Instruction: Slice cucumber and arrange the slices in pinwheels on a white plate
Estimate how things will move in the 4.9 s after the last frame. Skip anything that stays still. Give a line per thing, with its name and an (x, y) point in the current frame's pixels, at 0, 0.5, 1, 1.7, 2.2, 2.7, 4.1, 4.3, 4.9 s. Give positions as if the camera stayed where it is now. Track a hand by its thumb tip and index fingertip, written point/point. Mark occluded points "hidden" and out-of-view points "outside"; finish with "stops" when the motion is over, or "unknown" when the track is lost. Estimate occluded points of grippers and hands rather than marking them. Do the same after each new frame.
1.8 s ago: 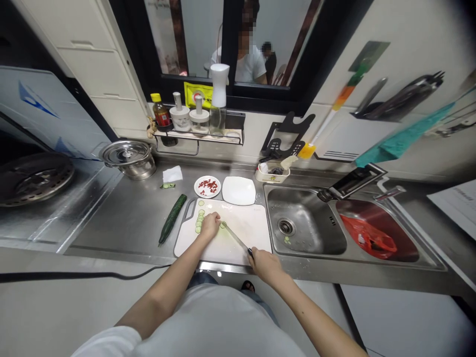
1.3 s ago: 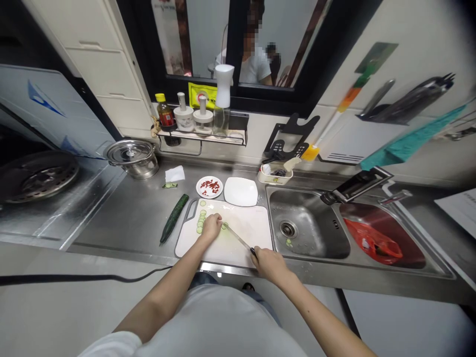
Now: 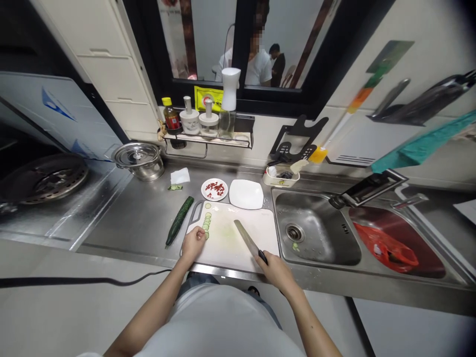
kitchen knife with black handle: (251, 245) (251, 244) (253, 246) (253, 247) (249, 247) (246, 248) (243, 251) stops
thin cucumber slice: (207, 206) (207, 206) (208, 205) (225, 220) (228, 225) stops
left hand: (204, 234)/(204, 235) (205, 217)/(204, 211) (207, 208)/(206, 205) (222, 220)/(223, 218) stops
right hand: (257, 256)/(259, 260) (257, 256)/(260, 260) (259, 258)/(261, 261) (258, 259)/(260, 262) (256, 259)/(257, 262) (253, 261)/(255, 265) stops

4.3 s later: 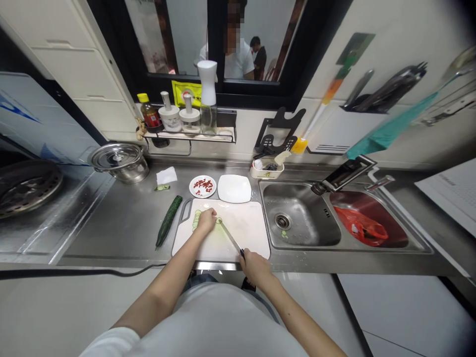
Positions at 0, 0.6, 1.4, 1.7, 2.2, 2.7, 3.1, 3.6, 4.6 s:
kitchen knife with black handle: (236, 245) (235, 246) (236, 243) (238, 244) (237, 247) (241, 245) (249, 242) (264, 241) (265, 236)
thin cucumber slice: (219, 220) (219, 221) (219, 220) (219, 220) (219, 220) (221, 220) (223, 222) (205, 236) (201, 228)
left hand: (213, 217)/(216, 215) (214, 217)/(216, 215) (213, 217)/(216, 215) (214, 217)/(215, 215) (213, 217)/(216, 215) (217, 220)/(218, 218) (221, 223)/(221, 223) (204, 235)/(202, 237) (203, 227)/(205, 226)
right hand: (242, 255)/(243, 257) (241, 254)/(243, 256) (244, 251)/(246, 250) (243, 250)/(245, 252) (243, 253)/(243, 255) (246, 252)/(246, 255) (252, 247)/(251, 251) (262, 240)/(262, 244) (265, 242)/(269, 244)

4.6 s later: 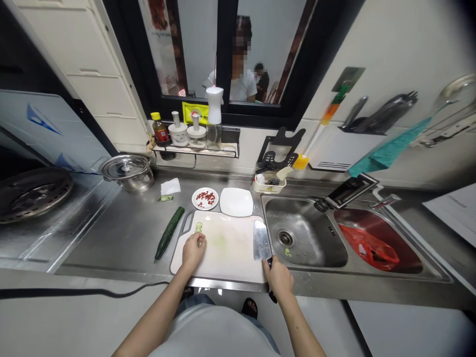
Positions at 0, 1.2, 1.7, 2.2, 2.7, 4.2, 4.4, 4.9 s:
square white plate: (237, 201) (237, 201) (239, 204) (230, 232) (227, 237) stops
left hand: (202, 240)/(205, 239) (223, 213)/(224, 213) (222, 216)/(223, 216) (212, 248)/(207, 251) (209, 254)/(205, 256) (194, 249)/(191, 248) (194, 249)/(191, 249) (200, 244)/(197, 243)
right hand: (265, 260)/(270, 262) (252, 212)/(252, 215) (254, 216)/(256, 219) (247, 246)/(251, 250) (245, 253)/(247, 256) (246, 253)/(246, 256) (246, 252)/(246, 255) (237, 248)/(236, 251)

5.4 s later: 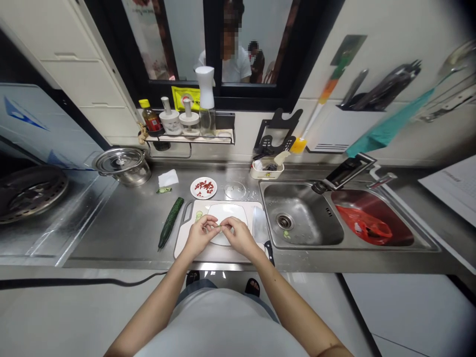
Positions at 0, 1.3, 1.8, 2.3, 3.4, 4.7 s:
thin cucumber slice: (219, 228) (225, 220) (226, 214) stops
left hand: (221, 228)/(216, 221) (225, 219)/(220, 213) (222, 215)/(225, 211) (224, 214)/(225, 213) (224, 211)/(224, 209) (225, 210)/(223, 209)
right hand: (223, 226)/(221, 227) (229, 220)/(227, 222) (230, 216)/(229, 220) (229, 218)/(227, 217) stops

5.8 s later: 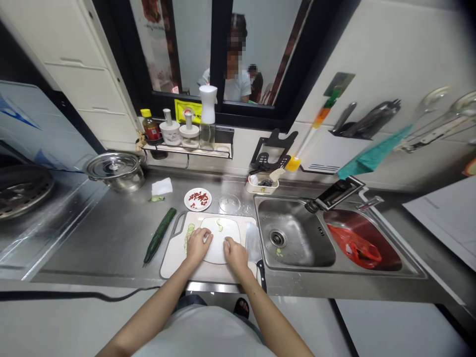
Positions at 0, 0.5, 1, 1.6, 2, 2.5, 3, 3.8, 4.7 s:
thin cucumber slice: (186, 247) (186, 247) (186, 247) (190, 247) (198, 244) (213, 244) (215, 235) (215, 235) (218, 232)
left hand: (209, 235)/(210, 235) (187, 250)/(184, 249) (185, 251)/(184, 252) (187, 248)/(187, 251) (200, 243)/(196, 245) (213, 242)/(211, 242) (214, 233)/(211, 234) (215, 232)/(214, 226) (217, 232)/(215, 227)
right hand: (227, 242)/(226, 238) (228, 250)/(224, 250) (228, 253)/(225, 251) (231, 254)/(229, 251) (222, 249)/(220, 247) (215, 243)/(213, 240) (218, 232)/(218, 234) stops

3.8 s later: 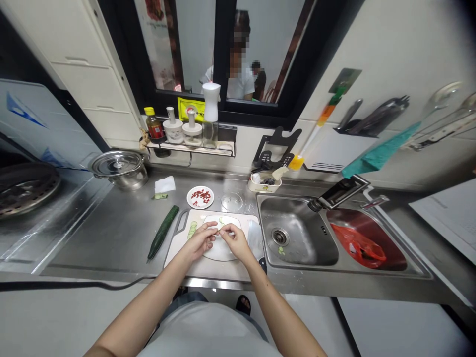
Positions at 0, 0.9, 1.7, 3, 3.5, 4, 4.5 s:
right hand: (221, 230)/(220, 232) (223, 231)/(223, 233) (227, 220)/(224, 222) stops

